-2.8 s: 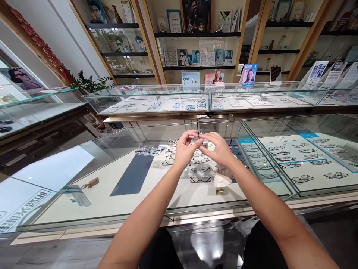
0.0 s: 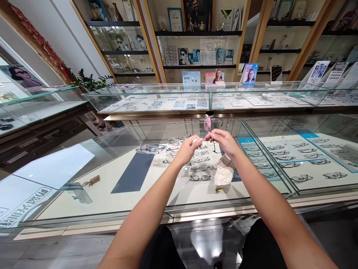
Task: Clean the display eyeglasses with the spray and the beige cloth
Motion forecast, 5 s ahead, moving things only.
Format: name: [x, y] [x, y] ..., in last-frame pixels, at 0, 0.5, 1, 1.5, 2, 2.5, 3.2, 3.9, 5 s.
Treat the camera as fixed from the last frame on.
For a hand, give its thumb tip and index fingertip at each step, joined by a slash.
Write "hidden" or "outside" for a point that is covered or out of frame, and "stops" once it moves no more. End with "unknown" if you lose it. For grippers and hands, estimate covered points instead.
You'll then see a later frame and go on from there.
black thin-framed eyeglasses: [208, 132] [217, 127] [218, 125] [228, 122] [227, 122] [224, 123] [210, 135] [215, 130] [210, 135]
small white spray bottle: [197, 142] [201, 144] [204, 145] stops
beige cleaning cloth: [224, 173] [224, 173] [224, 173] [224, 173] [227, 170] [225, 169] [208, 159] [210, 152] [206, 162]
right hand: [209, 134]/[206, 139] [217, 126]/[214, 130] [219, 124]/[215, 129] [229, 118]/[226, 122] [227, 119]/[223, 123] [225, 119]/[222, 125] [214, 137]/[209, 141] [216, 132]/[211, 136] [210, 138]/[205, 141]

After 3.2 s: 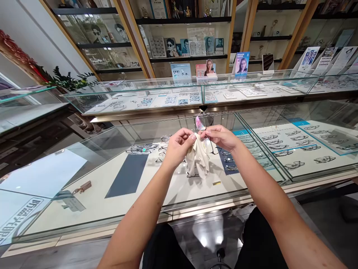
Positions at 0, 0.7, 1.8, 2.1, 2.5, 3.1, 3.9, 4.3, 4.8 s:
black thin-framed eyeglasses: [201, 130] [207, 125] [202, 130] [207, 126] [205, 128] [202, 128] [198, 132] stops
beige cleaning cloth: [197, 157] [200, 150] [193, 161] [205, 168] [196, 163] [203, 161] [199, 156] [204, 158] [196, 155]
left hand: [200, 135]/[193, 139] [195, 134]/[191, 142] [192, 139]/[195, 140] [192, 139]/[190, 136] [206, 149]/[196, 145] [206, 148]/[207, 145] [201, 138]/[202, 145] [202, 140]/[196, 153] [200, 137]/[201, 140]
right hand: [205, 132]/[201, 137] [208, 127]/[203, 132] [201, 133]/[197, 137] [206, 129]/[200, 134] [203, 132]/[198, 136] [201, 133]/[195, 138] [198, 137]/[191, 140] [200, 134]/[194, 136] [196, 136]/[189, 139]

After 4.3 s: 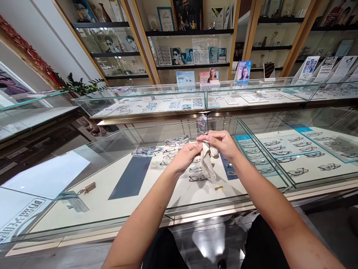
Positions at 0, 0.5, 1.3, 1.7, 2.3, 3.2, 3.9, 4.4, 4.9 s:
black thin-framed eyeglasses: [203, 134] [202, 135] [199, 139] [200, 138] [199, 139] [202, 136] [199, 139] [202, 142] [172, 54]
beige cleaning cloth: [209, 161] [201, 158] [198, 153] [200, 152] [200, 152] [197, 149] [185, 148] [184, 151] [101, 92]
left hand: [206, 144]/[199, 156] [204, 141]/[205, 144] [190, 134]/[197, 143] [204, 142]/[199, 139] [198, 138]/[197, 140] [184, 129]/[186, 139] [208, 150]/[191, 130] [209, 151]/[193, 132] [159, 70]/[103, 41]
right hand: [204, 138]/[198, 140] [201, 139]/[193, 143] [201, 145]/[201, 152] [203, 143]/[203, 151] [203, 145]/[201, 152] [210, 139]/[206, 146] [214, 144]/[213, 153] [214, 137]/[211, 153] [218, 93]/[235, 37]

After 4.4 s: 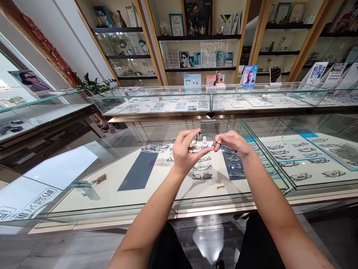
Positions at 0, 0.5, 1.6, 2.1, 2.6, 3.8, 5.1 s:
black thin-framed eyeglasses: [208, 140] [192, 68] [195, 84] [194, 81] [197, 81] stops
beige cleaning cloth: [191, 148] [138, 94] [153, 91] [155, 91] [157, 91] [161, 92] [160, 92]
left hand: [213, 149]/[200, 131] [181, 79]/[142, 57] [186, 93]/[167, 74] [186, 90]/[167, 73] [187, 89]/[172, 76] [189, 90]/[174, 78] [190, 91]/[173, 75]
right hand: [218, 136]/[215, 151] [226, 98]/[240, 56] [218, 93]/[221, 76] [221, 92]/[222, 76] [223, 91]/[225, 75] [220, 89]/[226, 74] [223, 92]/[223, 76]

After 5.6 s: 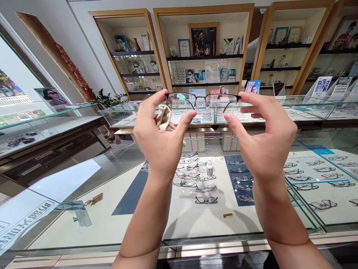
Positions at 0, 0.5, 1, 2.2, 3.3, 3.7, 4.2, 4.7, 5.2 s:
black thin-framed eyeglasses: [204, 100] [204, 98] [206, 101] [205, 105] [221, 106] [221, 110] [136, 185] [141, 176] [149, 182]
beige cleaning cloth: [163, 117] [168, 121] [168, 122] [168, 130] [196, 169] [174, 188] [131, 205] [126, 206] [127, 209]
left hand: [196, 116]/[171, 93] [198, 113]/[169, 89] [198, 115]/[169, 92] [198, 112]/[165, 93] [204, 108]/[215, 124] [191, 133]/[196, 143] [131, 192]/[129, 196] [123, 191]/[124, 199] [124, 191]/[122, 201]
right hand: [231, 117]/[233, 96] [248, 101]/[244, 98] [251, 98]/[238, 94] [244, 102]/[237, 97] [221, 120]/[215, 116] [225, 126]/[226, 126] [145, 185]/[149, 185] [153, 182]/[153, 184] [150, 169]/[156, 168]

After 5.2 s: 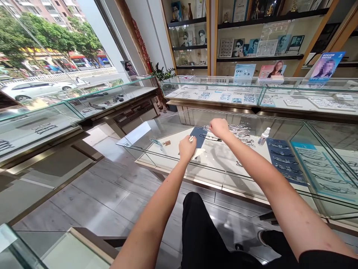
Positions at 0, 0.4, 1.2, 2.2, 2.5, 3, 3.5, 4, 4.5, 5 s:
beige cleaning cloth: [195, 149] [195, 149] [195, 135] [258, 137] [259, 139] [257, 138] [260, 136] [256, 137] [262, 143] [260, 146]
clear-framed eyeglasses: hidden hidden [268, 122] [270, 122] [271, 123] [272, 124] [273, 125] [276, 122] [294, 116] [317, 113]
left hand: [194, 137]/[193, 143] [194, 138]/[192, 143] [198, 134]/[197, 133] [271, 124]/[268, 125] [270, 122]/[268, 126] [272, 123]/[267, 126] [274, 124]/[268, 128] [269, 123]/[263, 124] [275, 123]/[265, 123] [279, 122]/[271, 128]
right hand: [210, 128]/[212, 129] [207, 129]/[210, 125] [272, 125]/[270, 122] [278, 128]/[271, 125] [278, 127]/[270, 126] [279, 127]/[277, 128] [279, 124]/[275, 126] [286, 123]/[283, 123] [302, 119]/[298, 120] [323, 120]/[316, 125]

